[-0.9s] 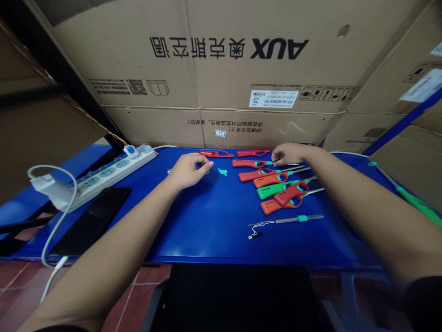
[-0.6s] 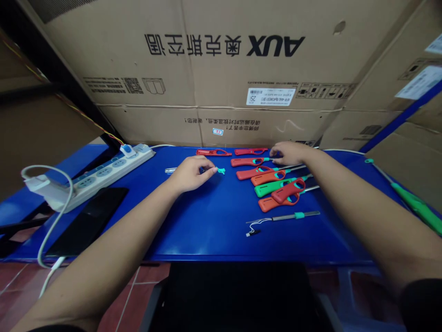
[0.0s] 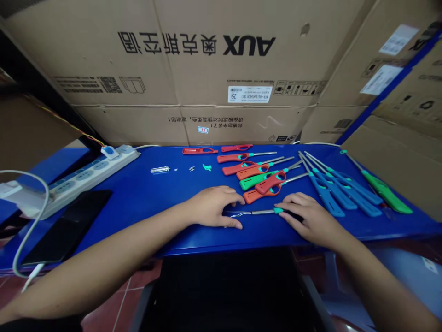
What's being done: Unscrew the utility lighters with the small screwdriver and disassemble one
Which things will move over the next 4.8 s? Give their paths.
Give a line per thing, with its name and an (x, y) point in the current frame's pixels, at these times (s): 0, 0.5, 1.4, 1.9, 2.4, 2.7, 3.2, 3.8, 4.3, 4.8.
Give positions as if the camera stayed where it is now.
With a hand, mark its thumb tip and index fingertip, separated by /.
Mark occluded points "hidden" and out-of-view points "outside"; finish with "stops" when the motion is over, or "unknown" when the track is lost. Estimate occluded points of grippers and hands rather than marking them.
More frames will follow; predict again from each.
metal nozzle tube with teal collar and wires: (269, 211) (249, 213) (224, 179) (220, 176) (250, 143) (262, 153) (263, 160) stops
orange-red utility lighter: (264, 193) (264, 193) (276, 213) (282, 218) (282, 218) (279, 221) (270, 218) (269, 232) (271, 234) (275, 232)
red utility lighter: (274, 181) (274, 181) (264, 201) (271, 203) (271, 203) (271, 203) (271, 203) (265, 214) (272, 214) (272, 214)
green utility lighter: (258, 180) (258, 180) (248, 191) (258, 196) stops
orange utility lighter: (256, 171) (256, 171) (238, 183) (244, 185) (257, 184) stops
red utility lighter: (241, 167) (241, 167) (233, 174) (235, 178) (251, 176) stops
red utility lighter: (238, 157) (238, 157) (229, 165) (238, 168) stops
left hand: (241, 229)/(243, 206) (240, 220)/(240, 211) (213, 183)/(213, 183) (211, 180)/(210, 181) (238, 147)/(237, 147) (256, 152)/(253, 153) (238, 159)/(235, 160) (244, 193)/(241, 177) (249, 198)/(246, 176) (259, 216)/(252, 180)
right hand: (282, 214)/(274, 208) (263, 214)/(256, 206) (237, 179)/(237, 165) (245, 179)/(244, 160) (307, 167)/(302, 162) (285, 236)/(276, 220) (276, 236)/(262, 221) (269, 242)/(263, 215) (277, 243)/(276, 222) (286, 243)/(285, 236)

